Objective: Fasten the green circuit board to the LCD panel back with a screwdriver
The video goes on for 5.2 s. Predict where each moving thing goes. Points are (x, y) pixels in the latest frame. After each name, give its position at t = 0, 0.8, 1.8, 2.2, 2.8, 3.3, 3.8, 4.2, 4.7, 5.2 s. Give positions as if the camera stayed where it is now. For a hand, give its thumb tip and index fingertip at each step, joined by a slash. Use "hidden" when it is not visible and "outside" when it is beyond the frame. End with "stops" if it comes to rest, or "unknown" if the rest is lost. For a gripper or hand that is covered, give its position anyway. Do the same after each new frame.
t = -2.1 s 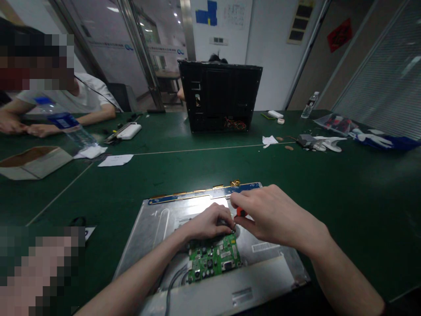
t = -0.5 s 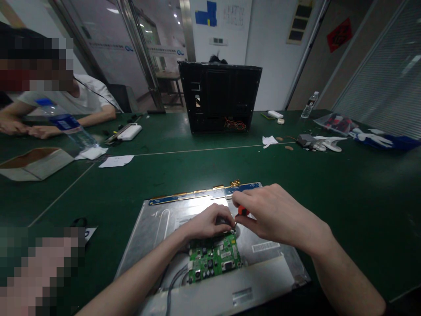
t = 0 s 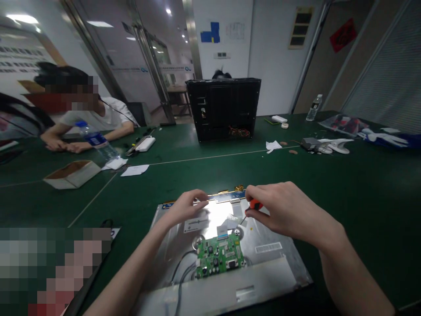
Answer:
orange and black screwdriver: (253, 205) (266, 211) (259, 212) (260, 213) (262, 223) (241, 238) (238, 235) (238, 235) (237, 236) (239, 239)
left hand: (208, 203)/(208, 203) (197, 226)/(199, 231) (239, 270)/(244, 269) (241, 265)/(245, 268) (243, 278)/(246, 279) (238, 289)/(246, 270) (237, 288)/(245, 270) (241, 286)/(244, 270) stops
right hand: (251, 211)/(252, 207) (263, 218)/(264, 213) (258, 218)/(258, 214) (257, 221)/(258, 215) (259, 233)/(259, 227) (241, 245)/(240, 241) (237, 243)/(237, 239) (237, 242)/(237, 238) (237, 242)/(238, 239) (238, 244)/(239, 241)

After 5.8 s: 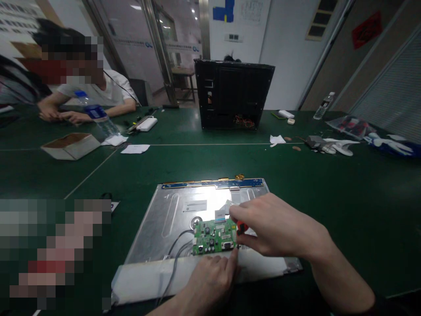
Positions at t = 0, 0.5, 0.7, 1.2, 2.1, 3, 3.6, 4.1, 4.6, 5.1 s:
orange and black screwdriver: (241, 228) (243, 238) (243, 236) (246, 237) (248, 231) (247, 234) (248, 236) (246, 232) (248, 229) (246, 234)
right hand: (240, 238)/(241, 230) (245, 241)/(242, 239) (243, 237)/(240, 234) (247, 244)/(246, 236) (248, 237)/(242, 229) (253, 240)/(246, 233) (251, 241)/(246, 234) (246, 240)/(243, 231) (246, 236)/(242, 228) (251, 234)/(241, 229)

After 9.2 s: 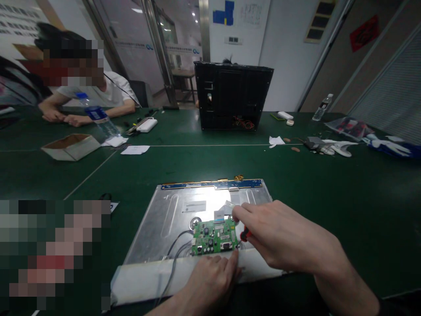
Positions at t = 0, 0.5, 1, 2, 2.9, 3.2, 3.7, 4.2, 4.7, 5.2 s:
right hand: (249, 238)/(240, 229) (248, 239)/(241, 230) (245, 237)/(240, 225) (251, 229)/(239, 225) (246, 237)/(240, 228) (253, 233)/(238, 229) (249, 240)/(240, 228) (243, 237)/(239, 224) (251, 232)/(239, 227) (251, 237)/(239, 229)

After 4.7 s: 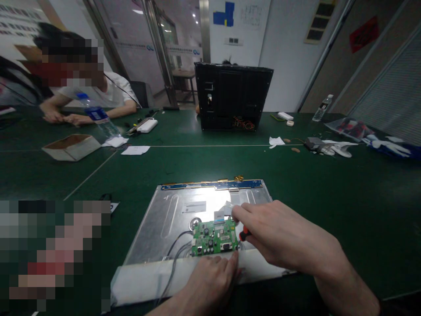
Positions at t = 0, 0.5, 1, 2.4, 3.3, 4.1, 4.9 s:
right hand: (251, 232)/(239, 227) (251, 238)/(239, 229) (246, 240)/(240, 229) (249, 235)/(239, 231) (241, 236)/(239, 224) (248, 240)/(238, 231) (250, 235)/(239, 233)

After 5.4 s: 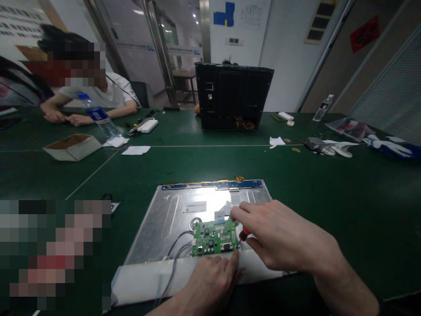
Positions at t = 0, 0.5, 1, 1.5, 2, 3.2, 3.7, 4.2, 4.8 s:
right hand: (248, 239)/(237, 228) (245, 238)/(239, 226) (243, 238)/(238, 224) (246, 233)/(237, 221) (247, 236)/(234, 227) (251, 237)/(237, 229) (254, 229)/(239, 224) (248, 241)/(239, 231) (245, 236)/(238, 224)

